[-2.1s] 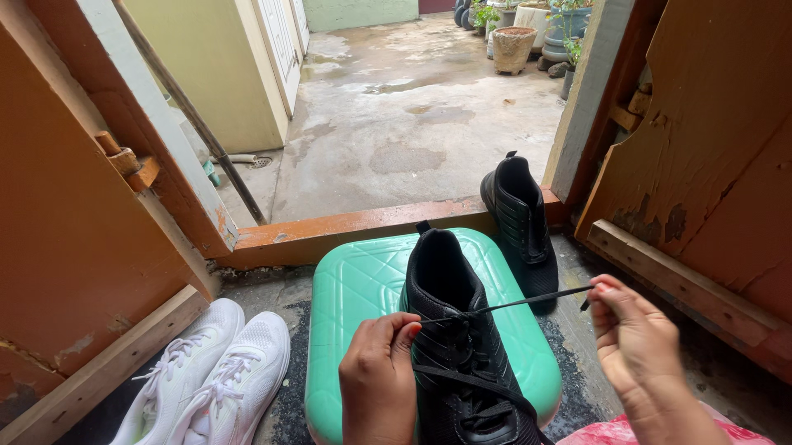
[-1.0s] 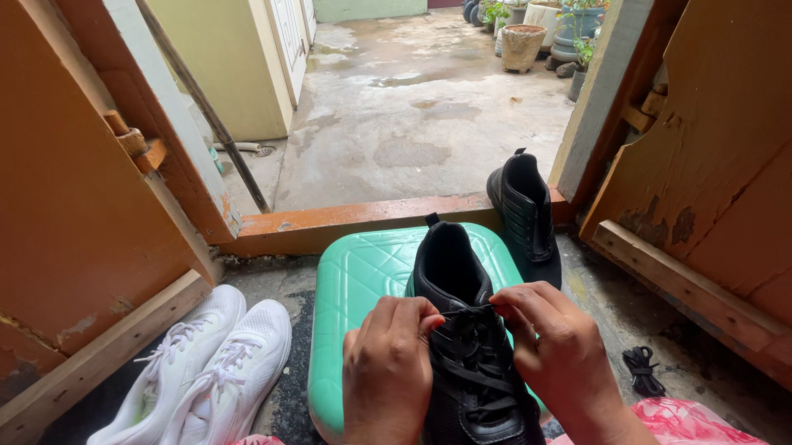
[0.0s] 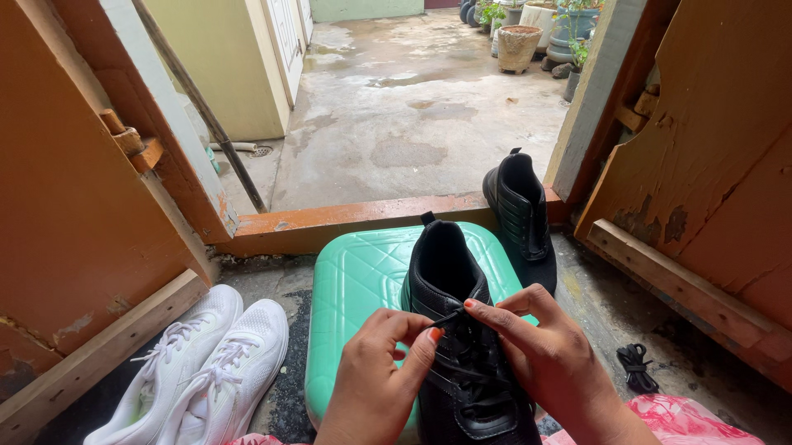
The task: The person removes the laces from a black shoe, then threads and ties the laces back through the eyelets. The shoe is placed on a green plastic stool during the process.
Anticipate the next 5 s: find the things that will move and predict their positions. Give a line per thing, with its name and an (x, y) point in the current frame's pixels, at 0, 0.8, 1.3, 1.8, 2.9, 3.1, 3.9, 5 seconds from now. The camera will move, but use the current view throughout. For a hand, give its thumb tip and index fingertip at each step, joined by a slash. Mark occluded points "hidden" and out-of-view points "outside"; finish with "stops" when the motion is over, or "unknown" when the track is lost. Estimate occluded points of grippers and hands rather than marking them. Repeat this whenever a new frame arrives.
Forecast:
threaded black shoelace: (458, 314) (452, 311) (451, 306) (471, 309) (475, 292) (477, 290) (463, 323) (460, 316)
left hand: (433, 334)/(434, 333) (442, 325)/(433, 297) (459, 325)/(438, 273) (462, 329)/(457, 275) (461, 331)/(464, 281) (459, 331)/(464, 291) (462, 337)/(455, 297) (470, 327)/(455, 309)
right hand: (490, 332)/(468, 303) (492, 333)/(467, 304) (490, 331)/(468, 301) (502, 328)/(501, 322) (498, 311)/(488, 277) (499, 311)/(488, 274) (490, 328)/(472, 314) (484, 337)/(463, 299)

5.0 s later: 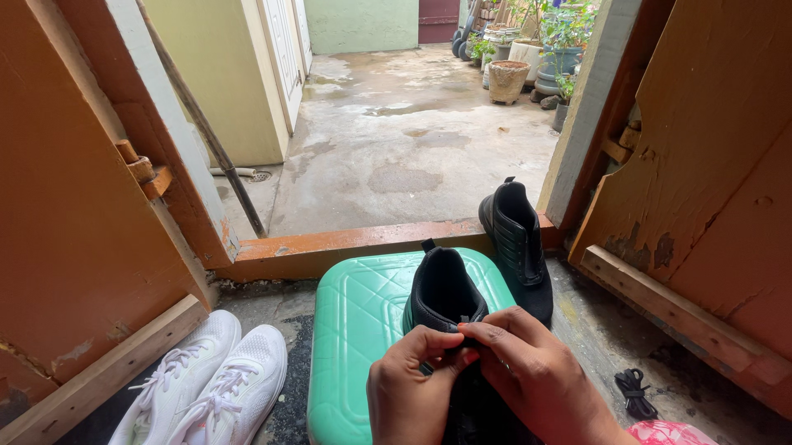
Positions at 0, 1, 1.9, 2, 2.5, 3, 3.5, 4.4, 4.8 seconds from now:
threaded black shoelace: (460, 341) (476, 329) (469, 324) (471, 325) (467, 325) (477, 340) (467, 348) (476, 347) (474, 346)
left hand: (470, 353)/(455, 335) (467, 345)/(457, 324) (463, 331)/(456, 327) (463, 330)/(456, 323) (461, 333)/(458, 327) (429, 317)/(431, 311) (414, 328)/(415, 325) (477, 366)/(461, 355) (458, 346)/(461, 362)
right hand: (484, 362)/(463, 325) (494, 329)/(476, 289) (489, 338)/(493, 313) (488, 339)/(488, 315) (479, 346)/(473, 323) (504, 370)/(497, 360) (510, 385)/(513, 374) (518, 373)/(509, 348) (533, 385)/(534, 403)

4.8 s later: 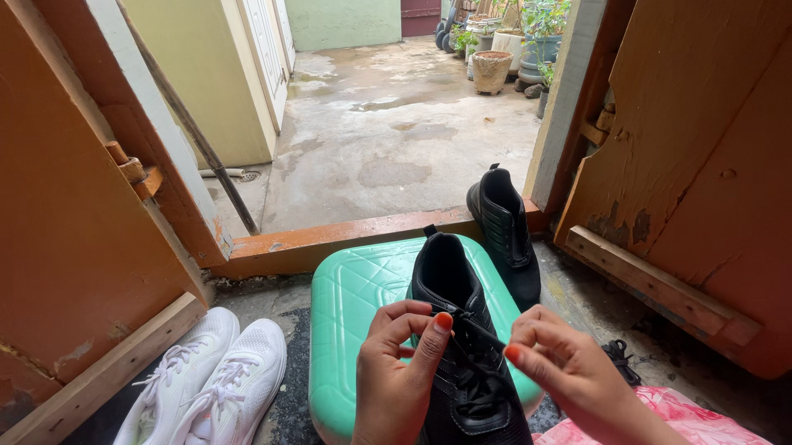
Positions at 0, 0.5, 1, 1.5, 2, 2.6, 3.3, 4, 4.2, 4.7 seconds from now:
threaded black shoelace: (462, 320) (460, 318) (457, 311) (450, 309) (447, 310) (457, 308) (455, 316) (456, 302) (458, 302) (461, 306)
left hand: (446, 319)/(449, 335) (444, 323)/(442, 306) (451, 329)/(448, 301) (454, 330)/(445, 302) (450, 327)/(422, 307) (454, 319)/(447, 311) (456, 327)/(454, 309) (447, 307)/(451, 286) stops
right hand: (517, 353)/(519, 371) (496, 355)/(484, 346) (479, 331)/(468, 309) (467, 339)/(463, 305) (470, 324)/(465, 303) (462, 333)/(466, 308) (474, 328)/(465, 303) (472, 319)/(463, 299) (470, 321)/(469, 294) (469, 333)/(465, 318)

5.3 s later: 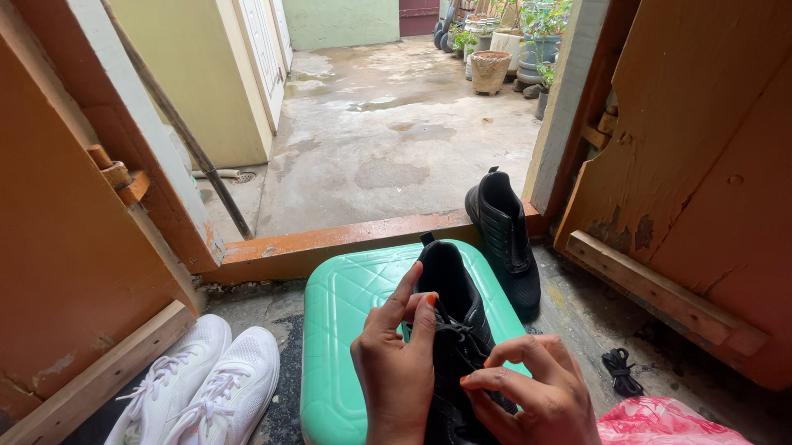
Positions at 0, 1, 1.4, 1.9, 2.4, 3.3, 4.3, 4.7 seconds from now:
black sneaker with laces: (460, 351) (460, 351) (460, 351) (460, 351) (460, 351) (460, 351) (460, 351) (444, 375)
threaded black shoelace: (460, 334) (458, 336) (455, 332) (455, 332) (459, 330) (458, 330) (444, 337) (430, 332)
left hand: (427, 302)/(414, 261) (432, 334)/(402, 282) (432, 354)/(411, 312) (458, 383)/(442, 356) (473, 386)/(463, 358) (466, 360)/(449, 316) (379, 360)/(320, 339) (410, 427)/(361, 410)
right hand: (467, 391)/(471, 382) (485, 391)/(492, 361) (489, 389)/(486, 377) (543, 342)/(520, 334) (468, 352)/(477, 335) (505, 337)/(500, 323) (503, 356)/(493, 342) (500, 388)/(506, 431)

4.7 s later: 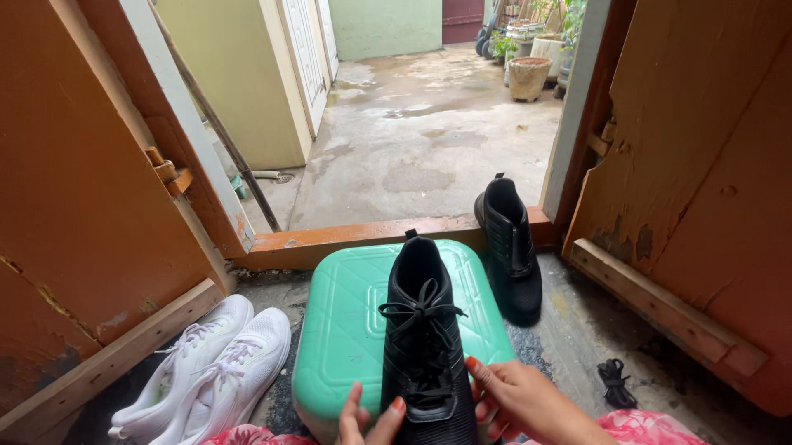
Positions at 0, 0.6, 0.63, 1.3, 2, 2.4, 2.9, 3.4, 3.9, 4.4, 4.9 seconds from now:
black sneaker with laces: (427, 349) (458, 316) (462, 307) (531, 193) (506, 186) (507, 185) (505, 186) (490, 187) (381, 248) (423, 229) (540, 183)
black sneaker without laces: (509, 250) (509, 250) (509, 250) (509, 250) (527, 227) (528, 221) (533, 223) (532, 208) (437, 284) (466, 347) (435, 276)
threaded black shoelace: (422, 313) (449, 281) (454, 273) (533, 166) (493, 163) (494, 161) (487, 159) (467, 148) (365, 195) (398, 164) (518, 130)
left hand: (400, 396)/(360, 380) (452, 375)/(423, 359) (460, 372)/(425, 355) (526, 246)/(492, 236) (505, 240)/(478, 238) (504, 242)/(477, 238) (496, 236)/(476, 237) (477, 237)/(455, 239) (378, 297)/(364, 291) (412, 282)/(400, 277) (531, 247)/(495, 242)
right hand: (473, 362)/(479, 402) (501, 347)/(491, 354) (507, 340)/(496, 347) (540, 294)/(552, 295) (518, 288)/(555, 258) (514, 279)/(557, 248) (533, 274)/(567, 246) (538, 256)/(566, 235) (457, 336)/(488, 300) (471, 334)/(483, 296) (592, 259)/(549, 270)

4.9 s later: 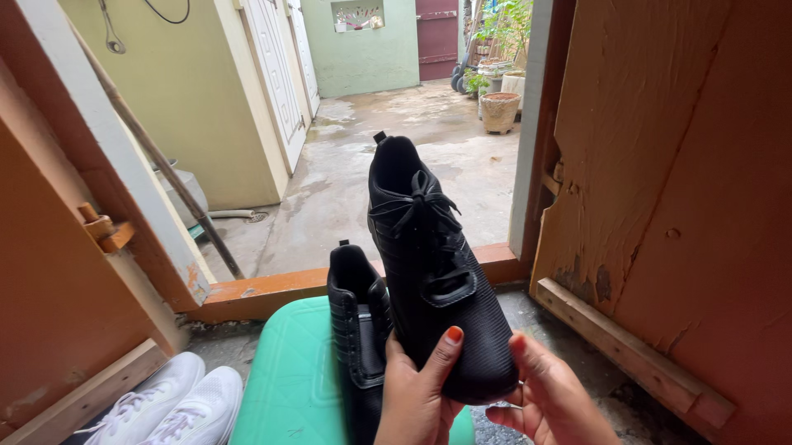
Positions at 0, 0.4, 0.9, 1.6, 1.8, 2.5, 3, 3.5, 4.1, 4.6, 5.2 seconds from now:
black sneaker with laces: (436, 266) (493, 277) (477, 297) (477, 301) (475, 299) (473, 306) stops
threaded black shoelace: (420, 203) (490, 207) (482, 241) (475, 265) (474, 270) (475, 283) stops
bundled black shoelace: (580, 425) (580, 425) (580, 425) (580, 425) (580, 425) (580, 425) (580, 425) outside (546, 441) (516, 441) outside
left hand: (448, 325)/(424, 310) (488, 337)/(444, 314) (395, 318)/(354, 296) (399, 373)/(383, 351) (404, 410)/(402, 380) (458, 444)/(461, 426) outside/(483, 425) outside outside outside outside
right hand: (524, 331)/(486, 337) (585, 333)/(562, 331) (580, 332)/(551, 334) (513, 343)/(507, 348) (507, 345)/(501, 347) (500, 357)/(512, 341) (506, 381)/(514, 365) outside/(612, 426) (562, 414)/(560, 410) (549, 385)/(541, 377) (474, 437)/(464, 421)

